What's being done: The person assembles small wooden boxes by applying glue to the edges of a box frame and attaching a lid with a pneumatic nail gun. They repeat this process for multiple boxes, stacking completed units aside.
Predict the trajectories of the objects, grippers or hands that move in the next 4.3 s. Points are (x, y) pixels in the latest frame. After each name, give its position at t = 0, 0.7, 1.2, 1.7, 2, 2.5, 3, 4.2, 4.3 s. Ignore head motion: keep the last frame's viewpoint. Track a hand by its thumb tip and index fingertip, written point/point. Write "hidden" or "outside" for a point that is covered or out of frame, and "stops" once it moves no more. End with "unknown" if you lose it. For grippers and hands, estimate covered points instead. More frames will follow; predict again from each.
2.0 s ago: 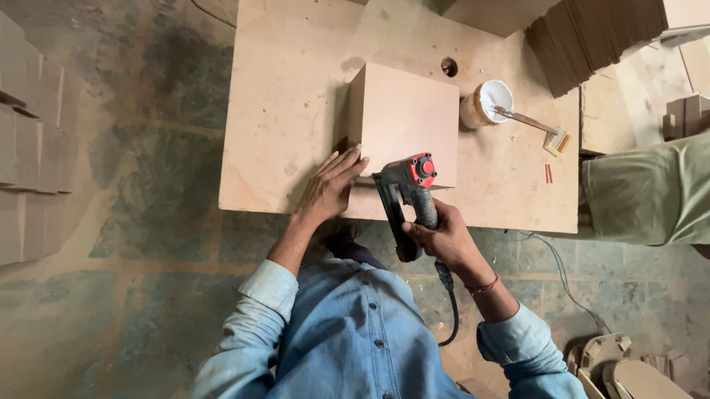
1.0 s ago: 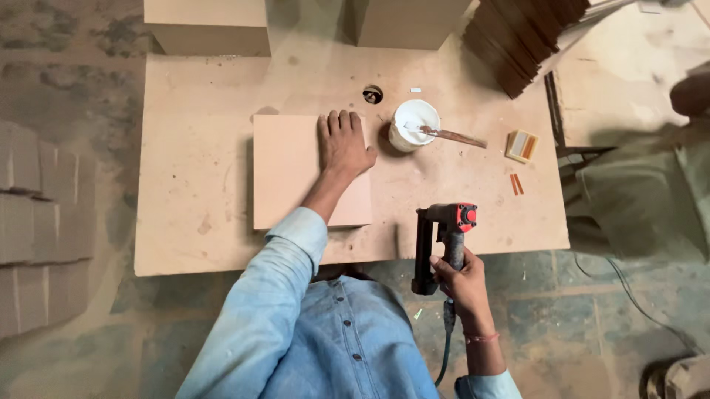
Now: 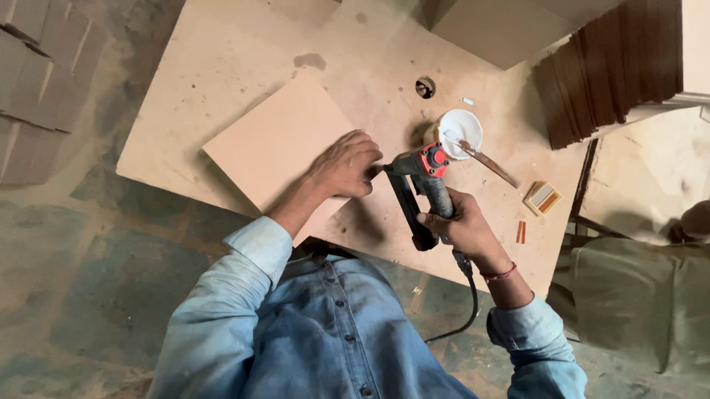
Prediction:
square wooden box: (291, 158) (307, 152) (316, 151) (322, 145) (324, 144) (302, 121) (320, 121) stops
red and black pneumatic nail gun: (422, 191) (419, 200) (413, 202) (403, 215) (396, 217) (417, 230) (431, 248) (436, 167) (436, 166)
left hand: (365, 183)/(377, 159) (358, 204)/(350, 155) (344, 216)/(330, 181) (338, 223)/(308, 181) (341, 222)/(308, 182) (219, 154)/(221, 128) (314, 96)/(293, 46) (364, 176)/(366, 152) (365, 177)/(366, 151)
right hand: (419, 218)/(419, 195) (419, 232)/(416, 207) (417, 233)/(411, 205) (412, 247)/(406, 227) (402, 248)/(397, 229) (419, 258)/(424, 254) (422, 275)/(426, 254) (431, 189)/(438, 181) (430, 189)/(436, 180)

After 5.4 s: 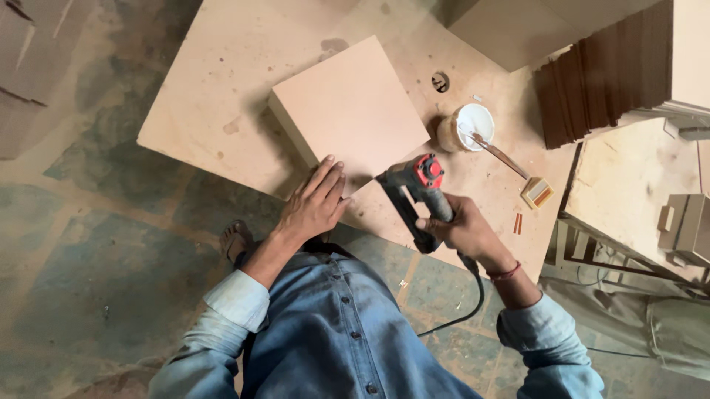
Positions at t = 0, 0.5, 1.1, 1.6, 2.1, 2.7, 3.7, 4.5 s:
square wooden box: (348, 120) (352, 119) (362, 131) (370, 133) (373, 135) (373, 133) (375, 132) (374, 140)
red and black pneumatic nail gun: (417, 197) (404, 205) (433, 226) (424, 239) (410, 229) (392, 220) (354, 196) (460, 224)
left hand: (346, 201)/(341, 177) (349, 203)/(344, 180) (328, 174)/(320, 126) (327, 180)/(323, 153) (320, 178)/(325, 160) (317, 175)/(326, 162) (313, 170)/(328, 160) (303, 145)/(304, 125)
right hand: (419, 224)/(419, 206) (406, 232)/(405, 212) (425, 247)/(431, 250) (415, 261)/(419, 257) (399, 252)/(404, 250) (385, 245)/(392, 242) (350, 225)/(357, 217) (471, 226)/(460, 223)

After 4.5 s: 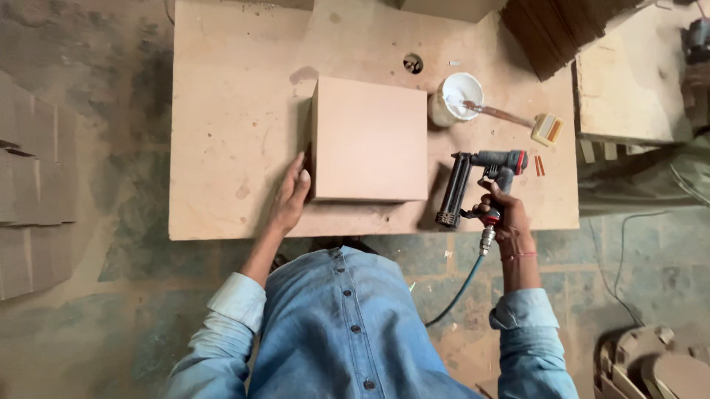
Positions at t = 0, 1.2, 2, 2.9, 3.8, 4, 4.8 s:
square wooden box: (368, 141) (349, 146) (337, 154) (309, 154) (311, 140) (308, 142) (333, 137)
red and black pneumatic nail gun: (483, 185) (490, 160) stops
wooden-handled glue brush: (496, 113) (496, 113) (479, 106) (481, 143) (412, 140) (381, 223) (406, 185)
left hand: (306, 175)/(300, 153) (294, 153)/(276, 114) (281, 164)/(277, 124) (261, 133)/(265, 96) (273, 117)/(266, 99) (271, 123)/(264, 106) (263, 156)/(261, 112)
right hand: (494, 182)/(482, 182) (397, 180)/(422, 117) (469, 116)/(466, 104) (484, 159)/(479, 164) (424, 171)/(410, 146) (400, 235)/(383, 219) (407, 217)/(407, 189)

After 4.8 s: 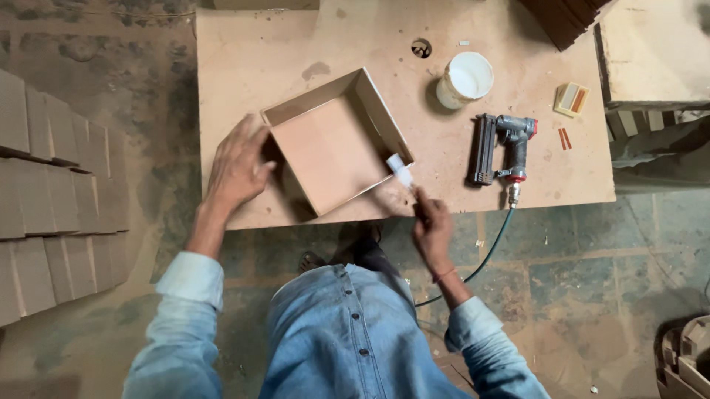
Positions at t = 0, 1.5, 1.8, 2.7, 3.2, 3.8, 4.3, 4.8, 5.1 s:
square wooden box: (338, 142) (325, 151) (335, 142) (341, 143) (324, 147) (327, 152) (360, 145) (356, 142) (356, 141)
wooden-handled glue brush: (410, 185) (380, 225) (407, 211) (459, 143) (510, 91) stops
square wooden lid panel: outside outside outside outside outside outside (487, 60) (357, 139) (358, 137)
left hand: (270, 166)/(264, 125) (270, 186)/(269, 151) (337, 200)/(325, 197) (281, 211)/(272, 202) (334, 217)/(338, 199) (326, 224)/(323, 202) (388, 200)/(351, 140) (332, 197)/(294, 161) (334, 195)/(298, 162)
right hand: (419, 217)/(416, 189) (394, 245)/(383, 222) (412, 232)/(409, 209) (470, 170)/(470, 153) (508, 27)/(526, 6) outside (526, 131)/(527, 132) (415, 163)/(415, 149) (413, 159)/(416, 144)

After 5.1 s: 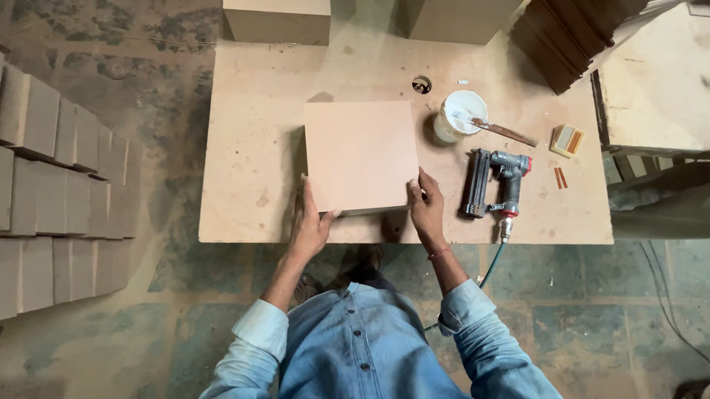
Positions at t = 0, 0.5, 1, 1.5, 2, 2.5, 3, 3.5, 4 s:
red and black pneumatic nail gun: (497, 181) (497, 181) (497, 181) (497, 181) (502, 177) (471, 205) (445, 209) (405, 209) (393, 212)
square wooden lid panel: (362, 156) (366, 153) (374, 147) (377, 149) (375, 149) (368, 142) (363, 145) stops
left hand: (337, 211)/(305, 177) (337, 211)/(304, 176) (328, 210)/(320, 189) (330, 211)/(323, 193) (333, 210)/(325, 194) (334, 203)/(324, 187) (337, 204)/(327, 187) (338, 203)/(331, 188) (341, 202)/(333, 187)
right hand: (413, 181)/(417, 168) (412, 185)/(421, 169) (427, 204)/(429, 196) (443, 212)/(444, 195) (505, 190)/(508, 191) (481, 211)/(481, 229) (453, 220)/(460, 234) (420, 224)/(423, 230) (409, 223)/(416, 231)

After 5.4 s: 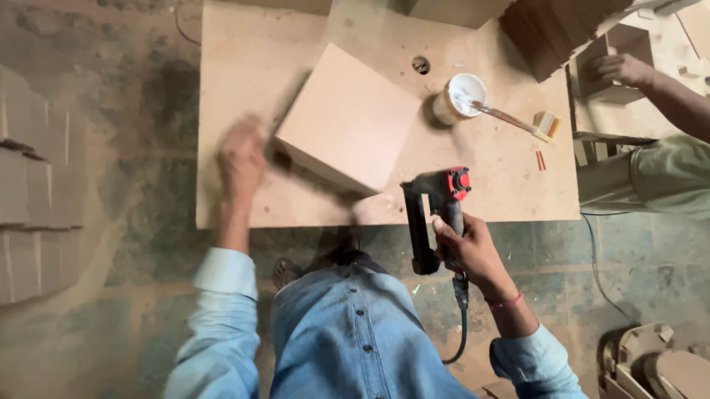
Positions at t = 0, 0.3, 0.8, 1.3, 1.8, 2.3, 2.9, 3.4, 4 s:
square wooden box: (346, 122) (325, 122) (320, 146) (317, 149) (318, 145) (326, 140) stops
red and black pneumatic nail gun: (437, 213) (462, 215) (479, 181) (448, 163) (444, 161) (428, 175) (418, 177) (392, 194) (403, 197)
square wooden lid panel: (348, 116) (327, 116) (320, 143) (316, 146) (318, 142) (326, 136) stops
left hand: (254, 136)/(262, 125) (387, 140)/(383, 93) (389, 164)/(389, 141) (390, 163)/(392, 143) (388, 164)/(389, 143) (357, 197)/(334, 154) (345, 205)/(309, 181) (342, 203)/(318, 186) (327, 201)/(309, 188)
right hand: (436, 220)/(442, 238) (457, 219)/(459, 235) (473, 190)/(477, 204) (444, 174)/(448, 181) (442, 174)/(447, 179) (431, 189)/(434, 192) (419, 190)/(422, 191) (396, 210)/(399, 208) (410, 213)/(408, 206)

